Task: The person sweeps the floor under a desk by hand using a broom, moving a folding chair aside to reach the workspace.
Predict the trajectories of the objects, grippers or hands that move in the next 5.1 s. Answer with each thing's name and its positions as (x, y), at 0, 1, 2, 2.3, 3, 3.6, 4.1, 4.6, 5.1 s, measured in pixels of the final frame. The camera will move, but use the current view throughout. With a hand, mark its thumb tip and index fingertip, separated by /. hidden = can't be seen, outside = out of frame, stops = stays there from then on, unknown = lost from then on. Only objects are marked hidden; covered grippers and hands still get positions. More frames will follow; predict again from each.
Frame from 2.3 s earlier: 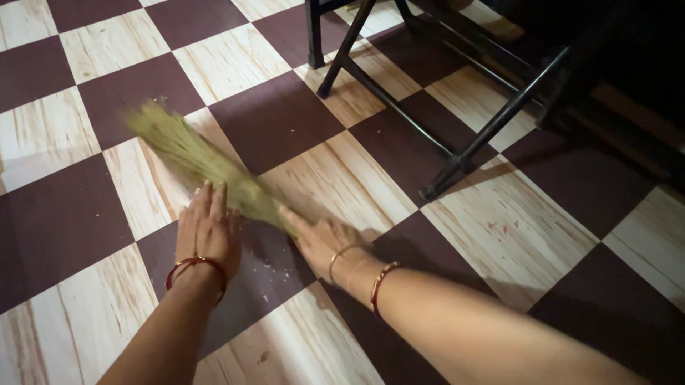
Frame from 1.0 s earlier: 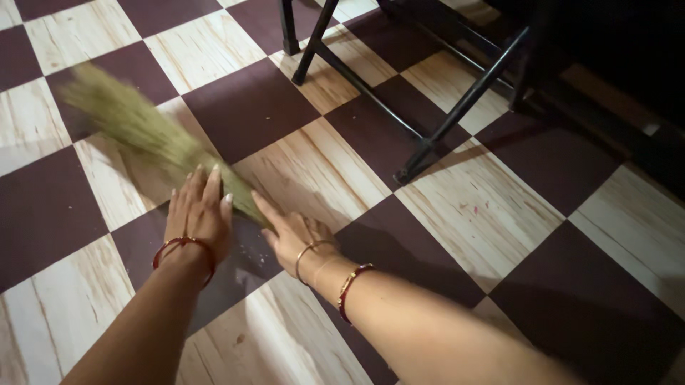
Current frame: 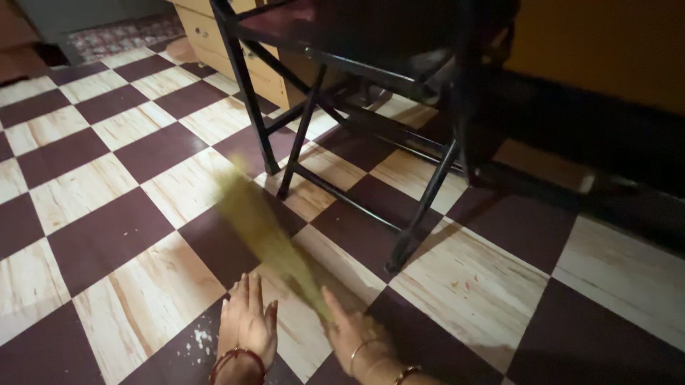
grass broom with pink handle: (278, 252) (207, 276) (222, 275) (238, 297) (260, 277) (248, 283) (185, 325) (262, 287) (251, 284)
left hand: (275, 303)/(255, 272) (243, 313)/(223, 284) (232, 303)/(207, 274) (229, 317)/(205, 292) (236, 331)/(217, 307) (237, 340)/(219, 312) stops
right hand: (334, 329)/(333, 294) (288, 367)/(278, 326) (260, 304)/(252, 275) (293, 338)/(291, 304) (307, 314)/(296, 284) (287, 319)/(276, 282) (268, 364)/(260, 336) (306, 312)/(292, 286) (295, 322)/(288, 286)

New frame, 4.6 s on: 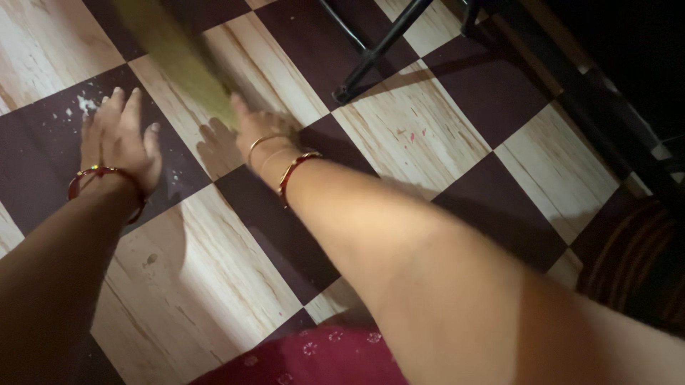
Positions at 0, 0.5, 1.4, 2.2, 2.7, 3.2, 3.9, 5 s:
grass broom with pink handle: (193, 73) (175, 59) (180, 67) (116, 73) (203, 71) (155, 69) (72, 112) (106, 89)
left hand: (154, 125)/(132, 89) (155, 124)/(135, 86) (165, 127)/(144, 89) (164, 125)/(141, 86) (158, 123)/(135, 84) (170, 135)/(145, 98) (154, 133)/(127, 96) (133, 140)/(108, 104)
right hand: (247, 121)/(234, 86) (232, 126)/(228, 81) (236, 130)/(231, 85) (219, 144)/(220, 127) (258, 146)/(255, 101) (261, 147)/(246, 101) (248, 173)/(226, 136) (225, 155)/(208, 113)

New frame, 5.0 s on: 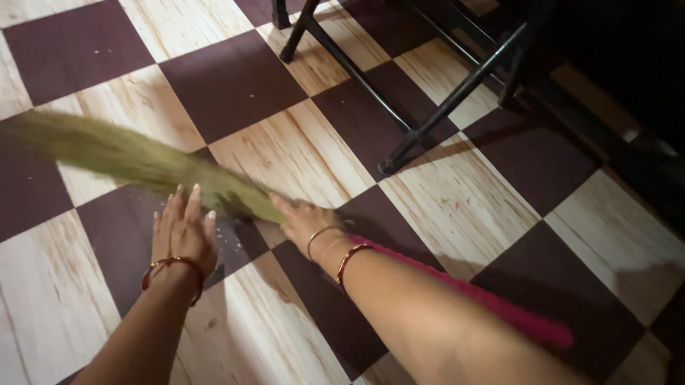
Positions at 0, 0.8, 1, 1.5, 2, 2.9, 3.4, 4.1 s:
grass broom with pink handle: (198, 176) (284, 129) (265, 142) (224, 110) (245, 126) (185, 87) (210, 88) (200, 58)
left hand: (212, 216)/(196, 186) (213, 209)/(197, 180) (215, 207)/(197, 179) (209, 168)/(190, 138) (162, 138)/(140, 101) (185, 80)/(166, 54) (182, 103)/(157, 70) (137, 110)/(112, 72)
right hand: (285, 228)/(273, 192) (315, 193)/(323, 162) (303, 205)/(301, 170) (272, 156)/(282, 155) (301, 195)/(300, 166) (229, 158)/(235, 148) (242, 148)/(245, 155) (233, 120)/(227, 104)

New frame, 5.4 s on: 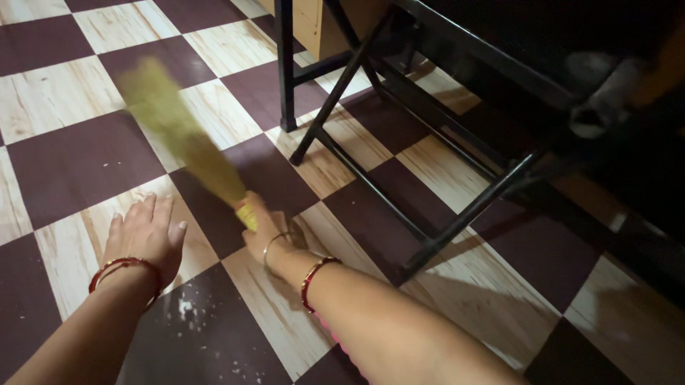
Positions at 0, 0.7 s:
grass broom with pink handle: (205, 160) (160, 192)
right hand: (241, 226)/(242, 185) (219, 271)/(209, 229)

